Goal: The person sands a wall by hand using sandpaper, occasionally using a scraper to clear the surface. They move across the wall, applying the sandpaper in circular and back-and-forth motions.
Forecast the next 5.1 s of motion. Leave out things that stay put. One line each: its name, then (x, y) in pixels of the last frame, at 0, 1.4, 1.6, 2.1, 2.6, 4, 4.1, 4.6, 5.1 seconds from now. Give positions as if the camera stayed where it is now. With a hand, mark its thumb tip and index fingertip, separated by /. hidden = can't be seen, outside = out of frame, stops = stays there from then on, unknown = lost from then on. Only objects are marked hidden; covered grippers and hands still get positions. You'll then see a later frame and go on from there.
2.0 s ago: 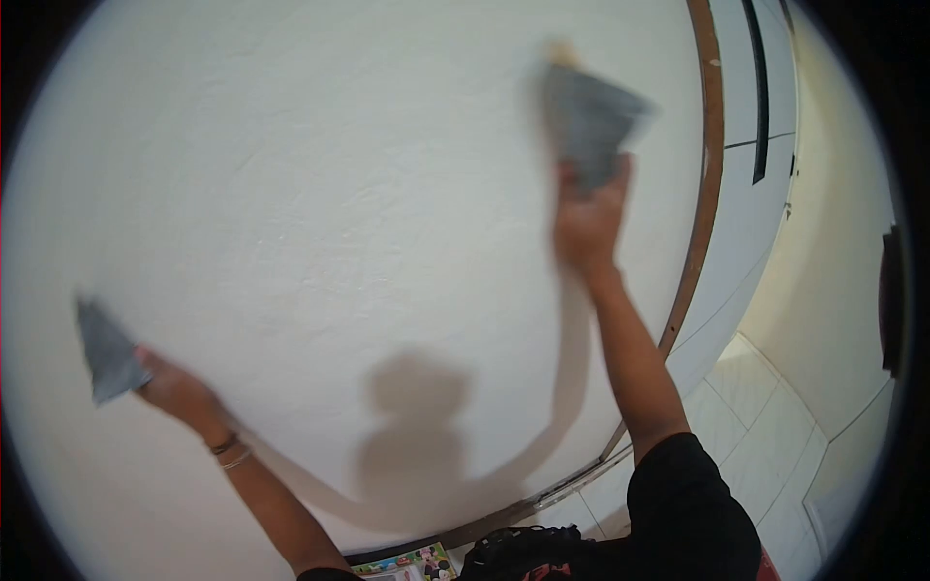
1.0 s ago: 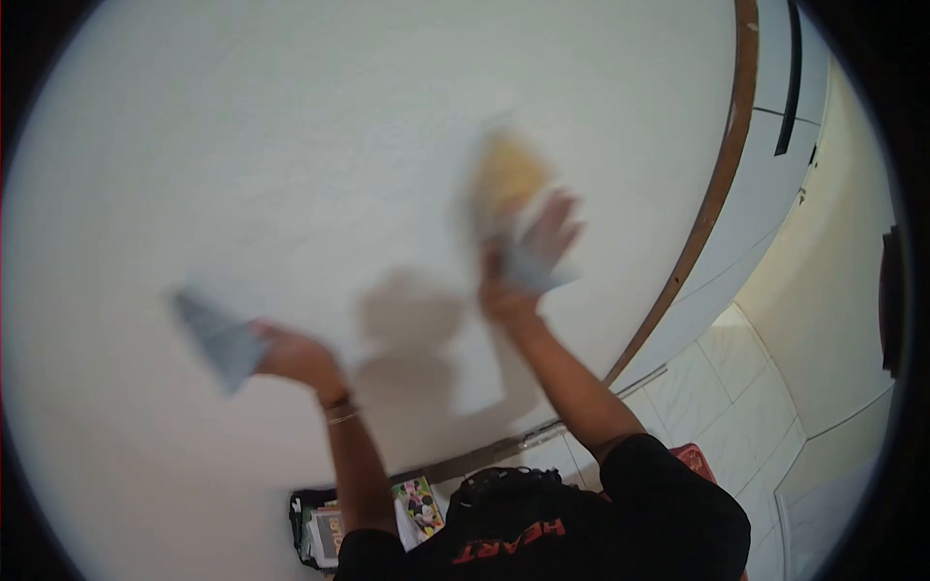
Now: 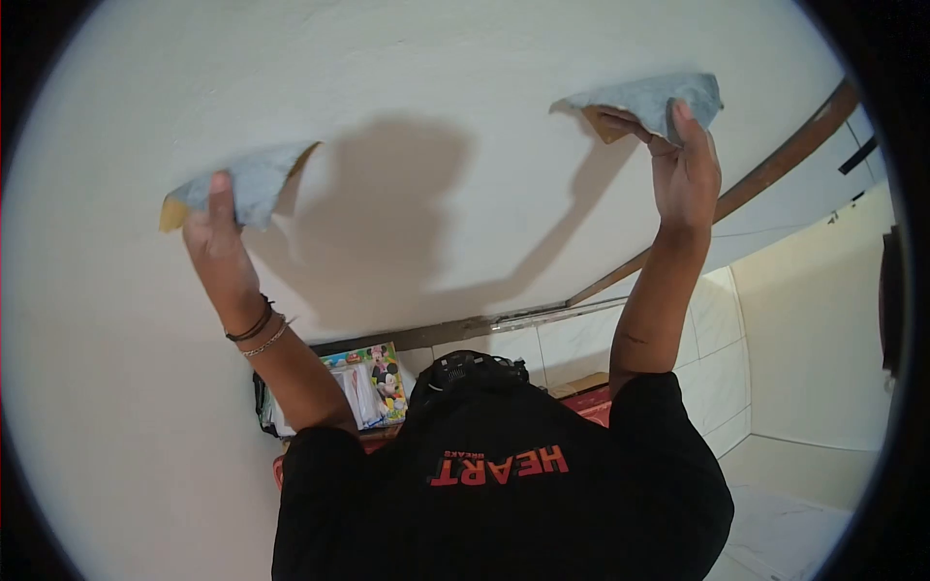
gray sandpaper sheet with tan backing: (244, 183) (362, 265) (252, 303) (162, 255) (167, 257) (168, 267) stops
gray sandpaper sheet with tan backing: (647, 106) (511, 222) (661, 190) (655, 179) (684, 179) (472, 238) (623, 192) (543, 225) (487, 242)
left hand: (225, 172)/(249, 211) (364, 265)/(352, 271) (264, 293)/(262, 301) (200, 255)/(169, 261) (196, 254)/(178, 254) (196, 259)/(188, 250) stops
right hand: (662, 114)/(631, 106) (514, 215)/(527, 224) (654, 180)/(656, 186) (596, 174)/(605, 178) (657, 165)/(650, 171) (463, 228)/(515, 225) (595, 189)/(599, 188) (527, 221)/(540, 215) (481, 233)/(513, 225)

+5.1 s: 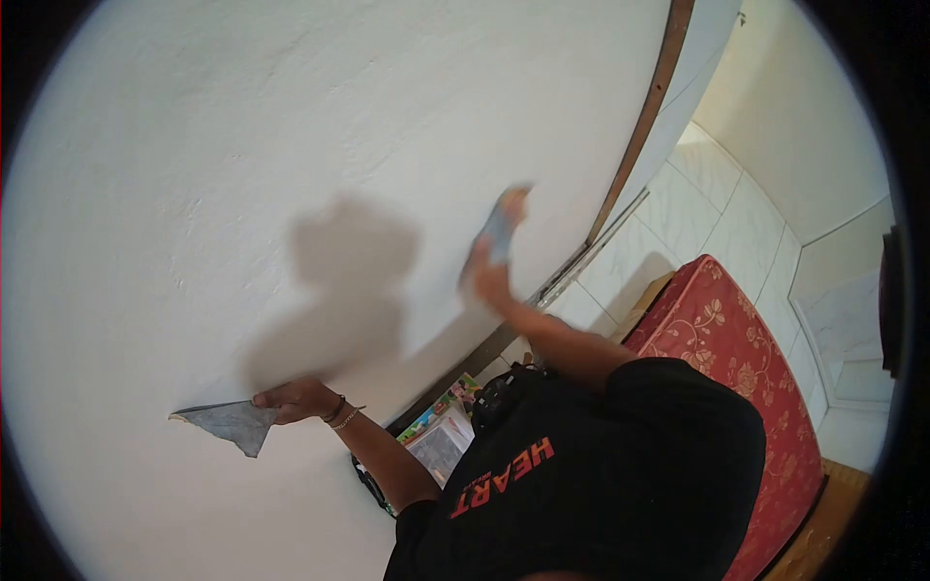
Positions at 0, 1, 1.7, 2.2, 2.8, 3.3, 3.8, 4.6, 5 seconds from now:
gray sandpaper sheet with tan backing: (232, 426) (233, 423) (237, 424) (236, 424) (237, 426) (237, 425) (237, 425) (135, 447) (229, 377)
gray sandpaper sheet with tan backing: (501, 227) (454, 267) (535, 98) (483, 167) (503, 105) (413, 231) (416, 278) outside outside
left hand: (253, 399)/(241, 397) (252, 399)/(239, 399) (253, 402)/(241, 394) (254, 400)/(239, 399) (252, 399)/(243, 395) (253, 400)/(241, 399) (253, 403)/(242, 393) (175, 396)/(154, 429) (255, 362)/(213, 388)
right hand: (492, 222)/(513, 198) (452, 263)/(486, 225) (505, 126)/(531, 103) (461, 182)/(504, 135) (470, 144)/(491, 109) (398, 255)/(410, 196) (415, 313)/(401, 269) (481, 15)/outside outside

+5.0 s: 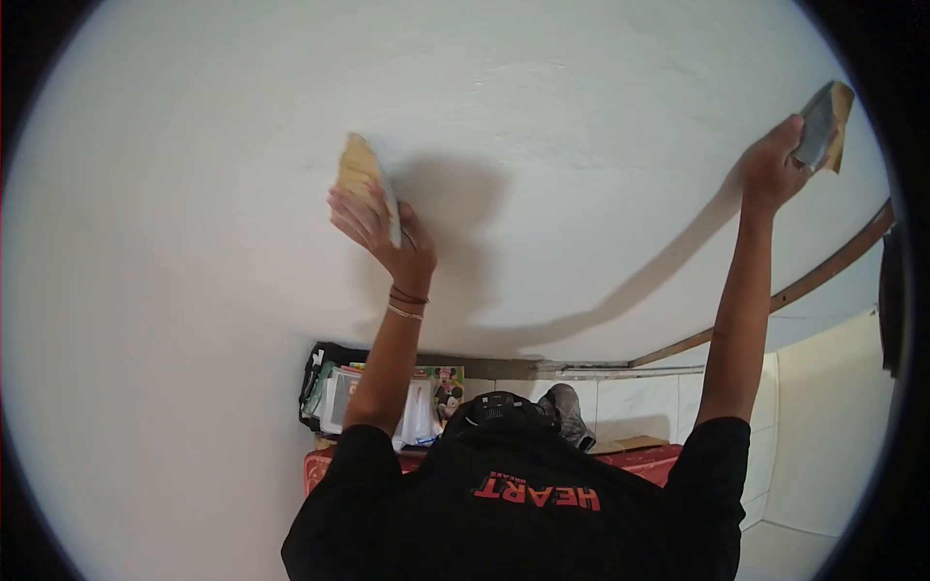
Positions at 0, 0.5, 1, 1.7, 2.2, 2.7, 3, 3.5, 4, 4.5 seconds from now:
gray sandpaper sheet with tan backing: (366, 183) (411, 156) (338, 95) (315, 101) (400, 135) (423, 137) (274, 145) (346, 169) (338, 182) (321, 171)
left hand: (396, 196)/(346, 177) (428, 180)/(385, 142) (433, 125)/(334, 97) (427, 130)/(311, 94) (428, 164)/(386, 130) (446, 170)/(407, 135) (321, 140)/(296, 137) (388, 188)/(335, 173) (354, 198)/(310, 191) (369, 181)/(311, 178)

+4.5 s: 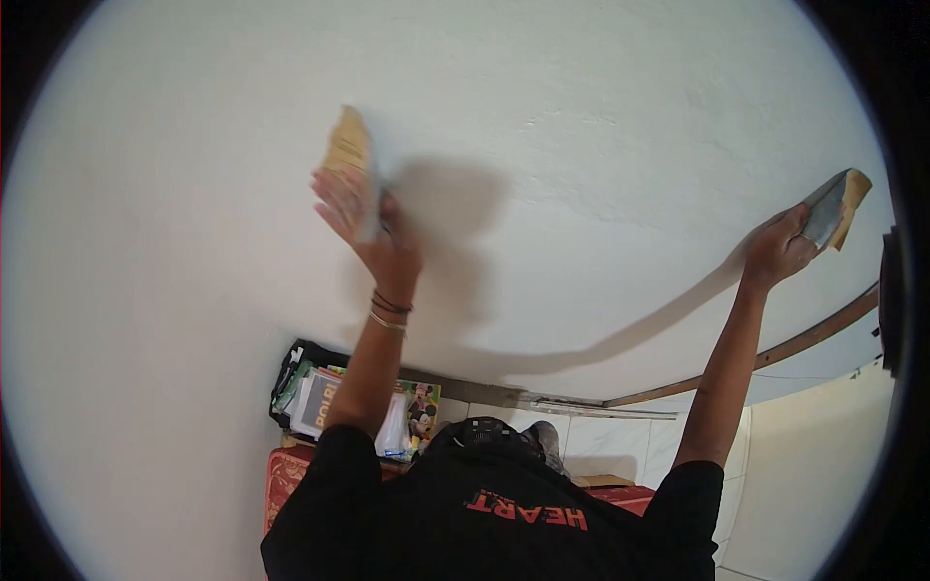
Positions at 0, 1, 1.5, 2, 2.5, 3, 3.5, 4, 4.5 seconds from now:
gray sandpaper sheet with tan backing: (350, 168) (202, 113) (184, 119) (190, 101) (225, 103) (284, 81) (296, 68) (240, 38) (219, 105)
left hand: (398, 189)/(337, 174) (259, 118)/(246, 120) (231, 123)/(256, 155) (238, 108)/(221, 106) (263, 114)/(232, 103) (303, 105)/(274, 85) (293, 87)/(266, 66) (279, 51)/(246, 32) (270, 115)/(243, 99)
right hand: (803, 207)/(828, 205) (801, 207)/(817, 208) (813, 211)/(833, 209) (802, 207)/(827, 206) (804, 206)/(832, 205) (804, 209)/(837, 203) (806, 208)/(840, 200) (806, 203)/(844, 204) (807, 200)/(847, 209)

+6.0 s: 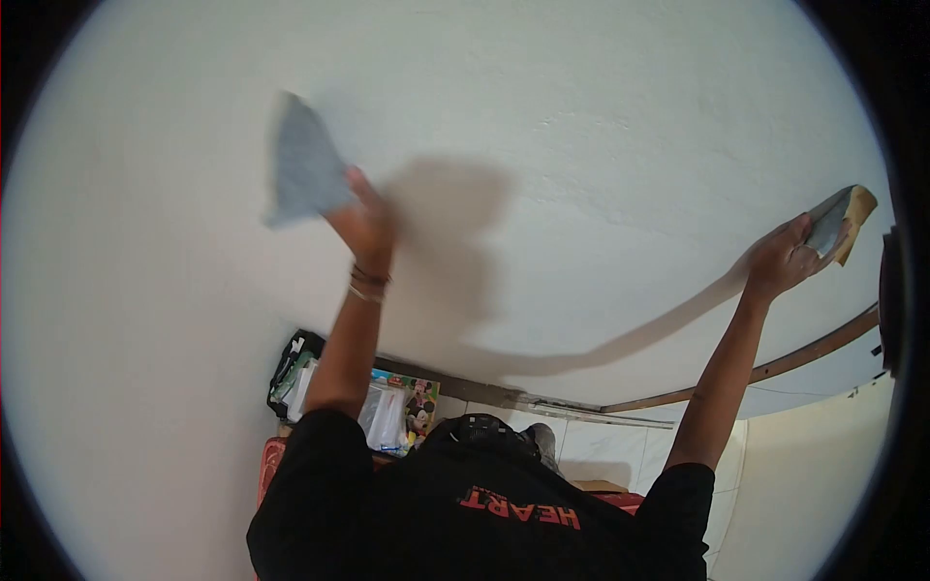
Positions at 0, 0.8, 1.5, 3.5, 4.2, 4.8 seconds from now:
gray sandpaper sheet with tan backing: (305, 164) (254, 143) (272, 119) (363, 201) (276, 137) (187, 69)
left hand: (358, 162)/(335, 152) (315, 146)/(284, 139) (314, 127)/(281, 111) (403, 191)/(376, 178) (304, 146)/(279, 127) (241, 76)/(226, 74)

